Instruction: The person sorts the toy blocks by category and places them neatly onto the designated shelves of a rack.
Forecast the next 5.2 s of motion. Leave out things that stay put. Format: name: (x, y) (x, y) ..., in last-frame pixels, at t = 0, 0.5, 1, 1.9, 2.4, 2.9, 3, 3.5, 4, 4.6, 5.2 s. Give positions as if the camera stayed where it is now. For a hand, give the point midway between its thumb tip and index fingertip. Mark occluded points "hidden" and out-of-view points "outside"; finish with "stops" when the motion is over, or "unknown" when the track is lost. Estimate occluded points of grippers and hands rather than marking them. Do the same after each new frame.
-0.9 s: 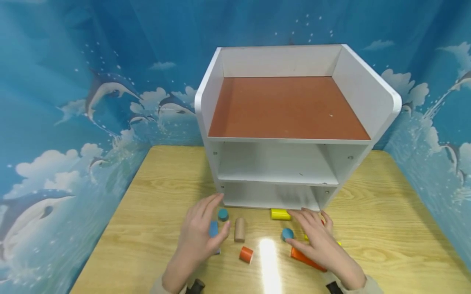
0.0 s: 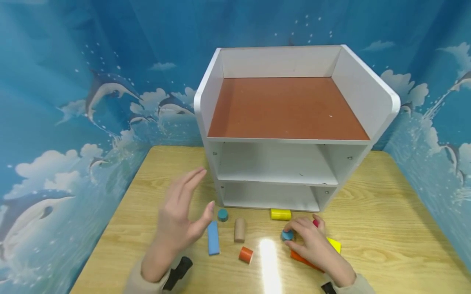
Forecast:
blue cylinder block: (288, 235) (287, 235) (287, 235) (286, 237) (287, 237) (287, 237) (287, 237) (293, 229) (296, 219) (301, 198) (304, 162)
left hand: (207, 185) (192, 162) (187, 132) (194, 91) (199, 74) (202, 75) (203, 77) (205, 83) stops
right hand: (284, 239) (285, 239) (286, 240) (283, 241) (285, 242) (286, 242) (285, 242) (289, 233) (294, 223) (300, 202) (305, 164)

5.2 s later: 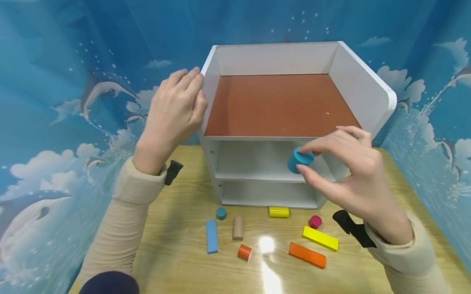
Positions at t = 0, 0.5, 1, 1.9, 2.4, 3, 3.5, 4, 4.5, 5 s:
blue cylinder block: (300, 160) (278, 120) (251, 101) (232, 110) stops
right hand: (301, 162) (277, 119) (248, 97) (228, 107) (226, 108) (230, 100) (252, 110) (276, 136) (297, 163) (311, 192)

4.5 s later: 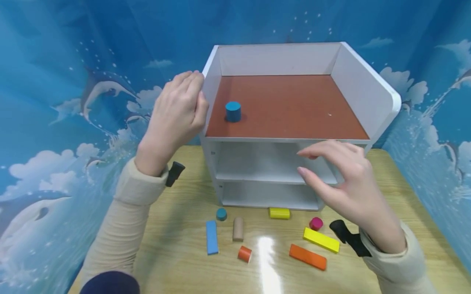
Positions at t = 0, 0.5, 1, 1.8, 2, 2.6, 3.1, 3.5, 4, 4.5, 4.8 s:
magenta cylinder block: (316, 224) (316, 224) (316, 224) (316, 224) (316, 224) (315, 223) (315, 223) (315, 223) (318, 220) (320, 213) (323, 207)
right hand: (299, 166) (313, 194) (321, 208) (318, 220) (317, 222) (313, 223) (315, 225) (315, 224) (316, 222) (320, 215) (322, 210)

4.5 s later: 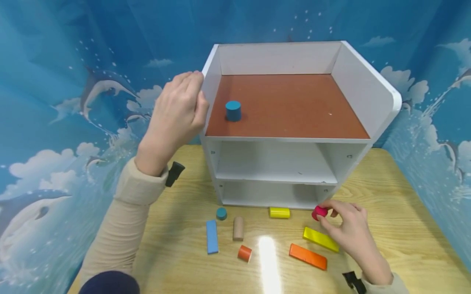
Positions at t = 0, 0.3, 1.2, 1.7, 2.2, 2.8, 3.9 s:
magenta cylinder block: (319, 213) (322, 207) (321, 179) (310, 154) (292, 123) (267, 106) (262, 111)
right hand: (319, 214) (321, 209) (321, 180) (310, 153) (291, 120) (265, 102) (259, 108)

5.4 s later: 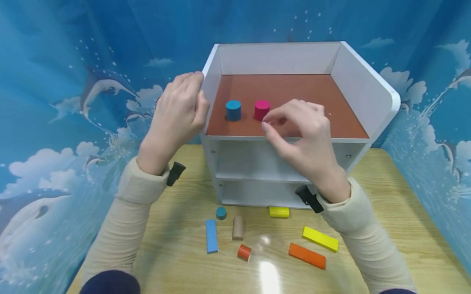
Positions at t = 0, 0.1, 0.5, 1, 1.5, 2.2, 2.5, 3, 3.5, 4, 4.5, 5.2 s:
orange cylinder block: (244, 252) (244, 252) (244, 252) (244, 252) (244, 252) (244, 252) (244, 252) (244, 252) (245, 251) (246, 250) (245, 247) (247, 235)
right hand: (265, 123) (264, 129) (260, 153) (257, 181) (250, 205) (241, 228) (241, 236) (239, 245) (238, 250) (239, 252) (238, 250) (238, 238)

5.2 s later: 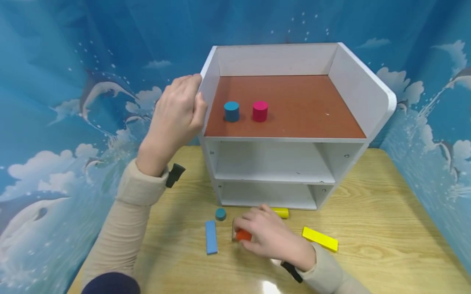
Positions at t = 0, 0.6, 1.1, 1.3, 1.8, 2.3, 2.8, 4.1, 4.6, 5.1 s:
orange cylinder block: (244, 235) (247, 214) (251, 195) (257, 176) (272, 140) (283, 109) (290, 107) stops
right hand: (237, 239) (241, 217) (245, 197) (252, 180) (269, 142) (281, 110) (290, 103) (293, 109) (293, 103) (286, 118)

